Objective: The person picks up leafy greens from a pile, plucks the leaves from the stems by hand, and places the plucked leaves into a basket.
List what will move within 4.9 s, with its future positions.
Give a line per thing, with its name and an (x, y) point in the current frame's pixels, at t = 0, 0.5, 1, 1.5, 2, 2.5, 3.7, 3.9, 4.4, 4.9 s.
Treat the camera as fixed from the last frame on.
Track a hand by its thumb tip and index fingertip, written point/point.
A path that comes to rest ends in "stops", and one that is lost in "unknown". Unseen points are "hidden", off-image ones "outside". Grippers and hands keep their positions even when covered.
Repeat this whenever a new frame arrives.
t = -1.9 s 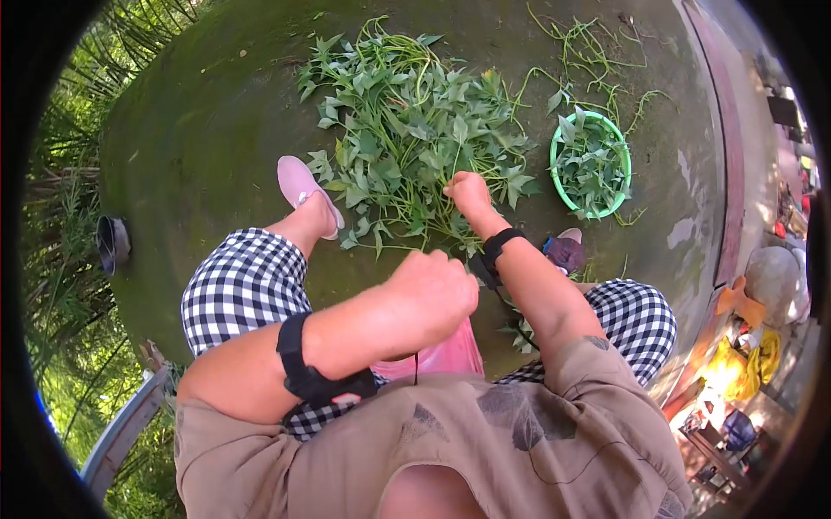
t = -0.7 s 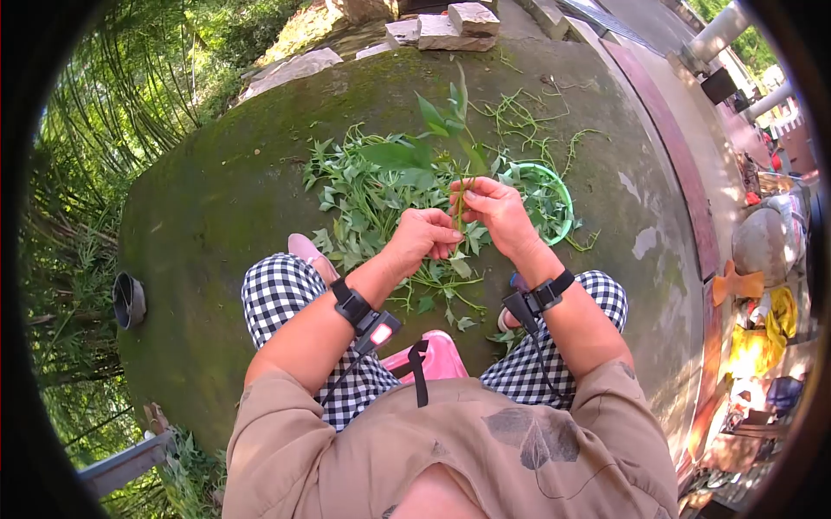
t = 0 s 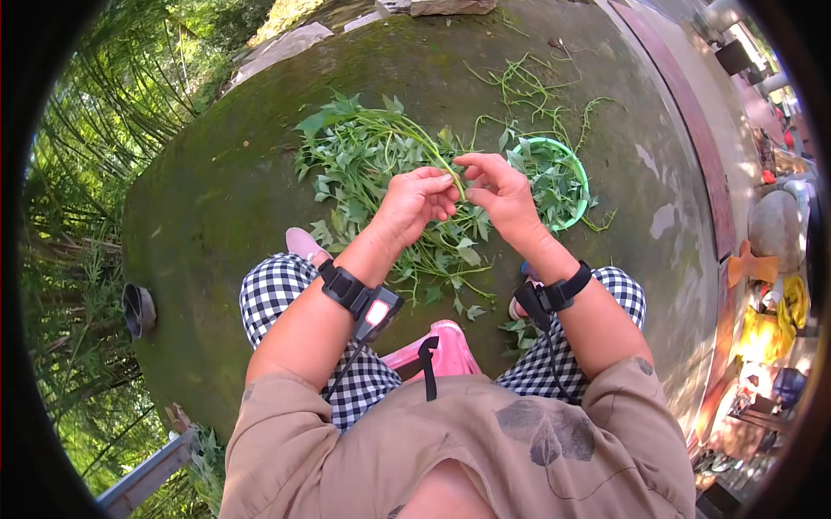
leafy green vine stem: (435, 153) (475, 178) (465, 199) (459, 207) (459, 210) (457, 219) (490, 218) (501, 223) (477, 217) (461, 212)
bunch of plucked leaves with stalks: hidden hidden hidden hidden hidden hidden (404, 162) (386, 177) (443, 247) (439, 244)
left hand: (447, 177)/(456, 181) (459, 185)/(461, 184) (459, 196)/(461, 201) (453, 193)/(455, 197) (452, 196)/(454, 204) (439, 191)/(443, 196) (381, 139)/(390, 140) (346, 128)/(354, 126) (465, 220)/(460, 216) (456, 210)/(456, 205)
right hand: (471, 189)/(465, 169) (493, 171)/(488, 169) (461, 184)/(459, 179) (456, 213)/(465, 210) (461, 223)/(474, 216) (458, 217)/(466, 219) (488, 208)/(495, 210) (499, 208)/(507, 211) (478, 194)/(485, 199) (467, 189)/(467, 192)

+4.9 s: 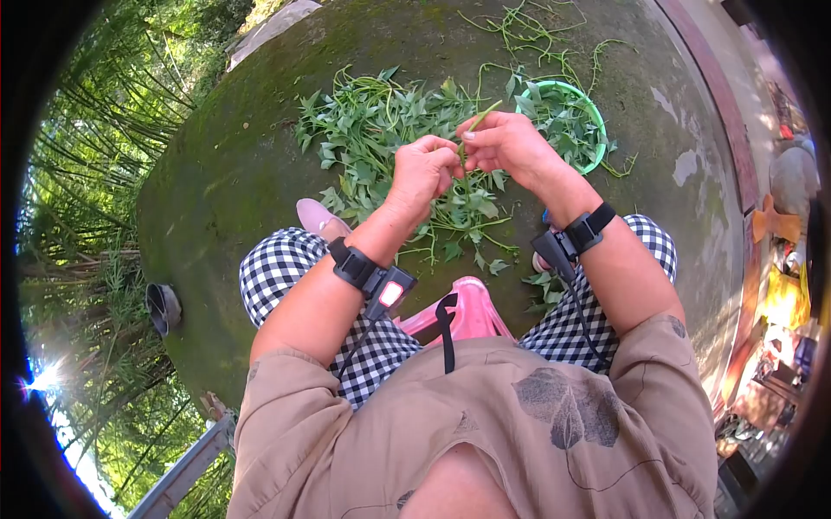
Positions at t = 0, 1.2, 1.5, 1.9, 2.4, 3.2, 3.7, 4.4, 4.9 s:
leafy green vine stem: (464, 158) (465, 161) (464, 162) (462, 162) (475, 168) (503, 172) (473, 164) (473, 170) (510, 171)
bunch of plucked leaves with stalks: (444, 195) (445, 193) (446, 197) (443, 197) (435, 167) (394, 173) (442, 229) (432, 231) (380, 180)
left hand: (458, 157)/(458, 151) (453, 145)/(454, 148) (464, 157)/(461, 153) (462, 158)/(459, 157) (430, 133)/(434, 132) (390, 118)/(396, 117) (464, 186)/(461, 183) (445, 171)/(447, 178) (359, 116)/(367, 115)
right hand: (467, 133)/(467, 136) (469, 136)/(467, 137) (468, 137)/(466, 138) (467, 137)/(468, 141) (476, 143)/(478, 148) (506, 152)/(513, 158) (472, 159)/(483, 166) (472, 159)/(484, 168) (510, 159)/(520, 166)

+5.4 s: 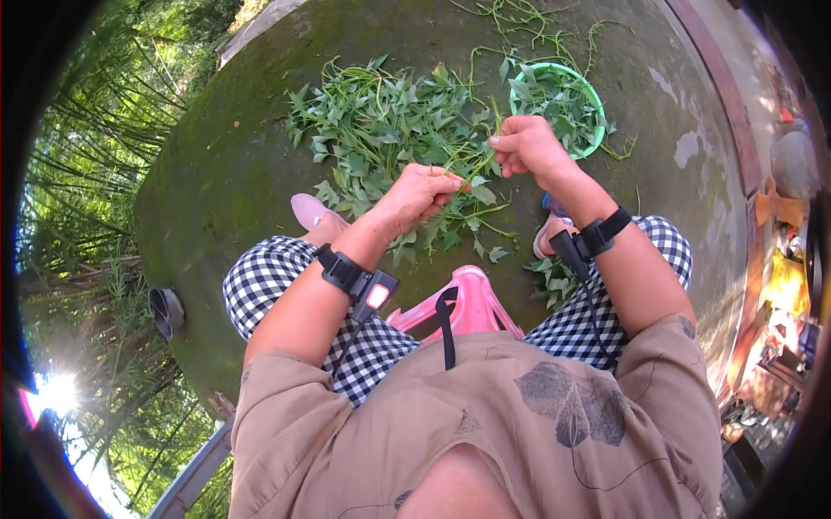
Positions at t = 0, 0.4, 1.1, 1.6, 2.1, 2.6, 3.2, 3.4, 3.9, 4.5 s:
leafy green vine stem: (490, 158) (463, 157) (446, 146) (478, 147) (495, 145) (455, 149) (447, 157) (448, 164) (457, 163) (450, 168)
bunch of plucked leaves with stalks: (431, 221) (430, 214) (430, 203) (461, 202) (467, 195) (429, 197) (429, 194) (426, 198) (441, 199) (430, 199)
left hand: (459, 183)/(464, 189) (436, 173)/(435, 181) (419, 144)/(432, 145) (442, 139)/(463, 140) (440, 129)/(467, 128) (423, 142)/(430, 143) (443, 168)/(441, 171) (441, 159)/(443, 163) (455, 170)/(454, 171) (432, 153)/(435, 153)
right hand: (490, 141)/(500, 147) (473, 148)/(483, 152) (454, 142)/(452, 142) (486, 149)/(486, 146) (498, 141)/(502, 136) (468, 160)/(471, 154) (459, 163)/(461, 158) (459, 162)/(461, 158) (466, 161)/(473, 158) (464, 165)/(466, 163)

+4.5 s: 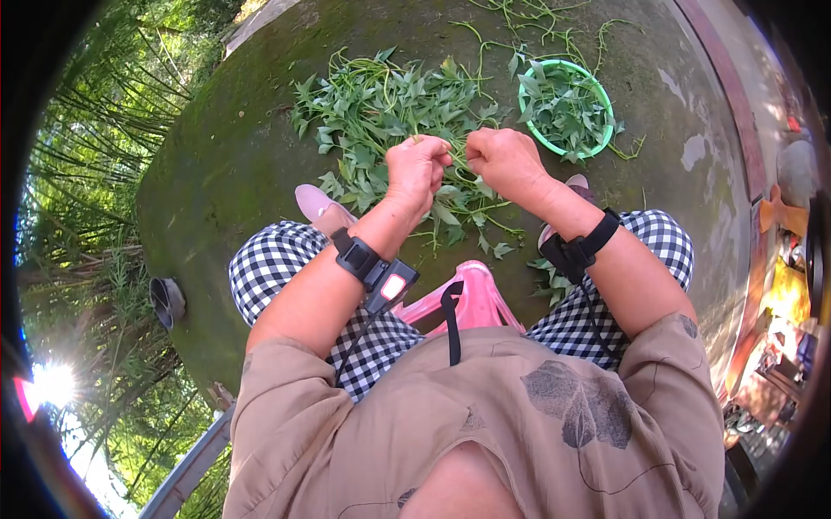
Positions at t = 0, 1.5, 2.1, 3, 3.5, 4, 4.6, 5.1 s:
leafy green vine stem: (460, 161) (481, 176) (506, 147) (488, 164) (592, 112) hidden hidden hidden
bunch of plucked leaves with stalks: (439, 192) (455, 198) (449, 211) (476, 209) (484, 198) (468, 196) (409, 117) (440, 128)
single green leaf with stalk: hidden hidden hidden hidden hidden hidden (500, 122) (484, 126)
left hand: (441, 145)/(445, 146) (475, 166)/(473, 170) (466, 169)/(466, 175) (471, 149)/(472, 154) (471, 147)/(488, 152) (455, 125)/(487, 136) (395, 79)/(413, 86) (453, 103)/(451, 99)
right hand: (474, 159)/(476, 157) (485, 170)/(485, 166) (517, 135)/(518, 131) (485, 172)/(474, 164) (602, 94)/(616, 84) (462, 181)/(463, 173) (491, 96)/(496, 95) (485, 115)/(490, 118)

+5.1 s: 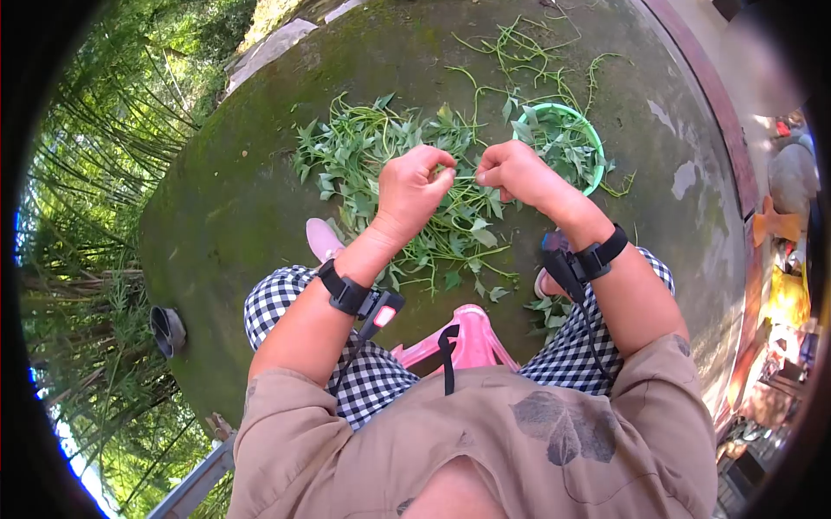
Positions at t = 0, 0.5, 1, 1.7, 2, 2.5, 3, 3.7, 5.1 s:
bunch of plucked leaves with stalks: (438, 195) (452, 210) (451, 217) (394, 186) (426, 219) (435, 224) (436, 225) (447, 211) (425, 203)
single green leaf with stalk: (478, 188) (478, 189) (474, 186) (493, 193) (472, 192) (470, 195) (470, 197) (566, 137) hidden
left hand: (449, 170)/(448, 165) (469, 187)/(467, 184) (462, 175)/(465, 176) (403, 133)/(409, 119) (462, 176)/(463, 177) (459, 178)/(459, 182) (458, 183)/(459, 188) (441, 169)/(446, 174) (411, 155)/(438, 163)
right hand: (479, 178)/(484, 180) (481, 179)/(484, 178) (481, 177)/(483, 174) (499, 179)/(500, 176) (477, 178)/(479, 170) (472, 184)/(470, 177) (471, 183)/(469, 178) (571, 124)/(580, 112) (437, 219)/(438, 218)

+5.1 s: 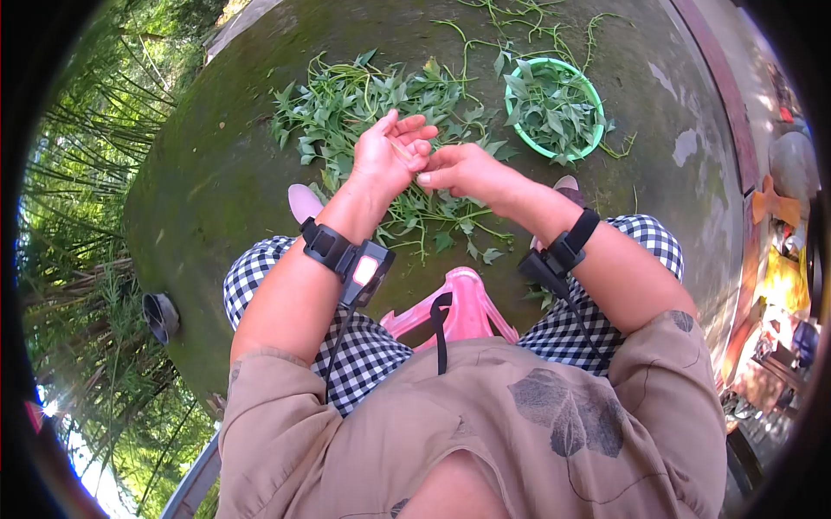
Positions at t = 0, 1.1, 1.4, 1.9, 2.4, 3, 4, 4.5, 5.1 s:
bunch of plucked leaves with stalks: (409, 162) (425, 167) (430, 168) (433, 169) (430, 166) (410, 142) (436, 180) (426, 176) (441, 155)
single green leaf with stalk: hidden (471, 150) (463, 147) (455, 153) (449, 154) (482, 159) (468, 161) (519, 88) hidden
left hand: (392, 110)/(423, 118) (440, 151)/(442, 152) (445, 153)/(443, 157) (449, 153)/(446, 157) (439, 143)/(439, 149) (383, 103)/(392, 103) (454, 154)/(453, 159) (438, 150)/(441, 156) (427, 125)/(439, 126)
right hand: (423, 180)/(424, 179) (470, 138)/(471, 133) (471, 135)/(465, 127) (467, 149)/(460, 145) (457, 147)/(459, 141) (492, 148)/(489, 147) (464, 152)/(467, 145) (544, 71)/(544, 69) (450, 154)/(456, 149)

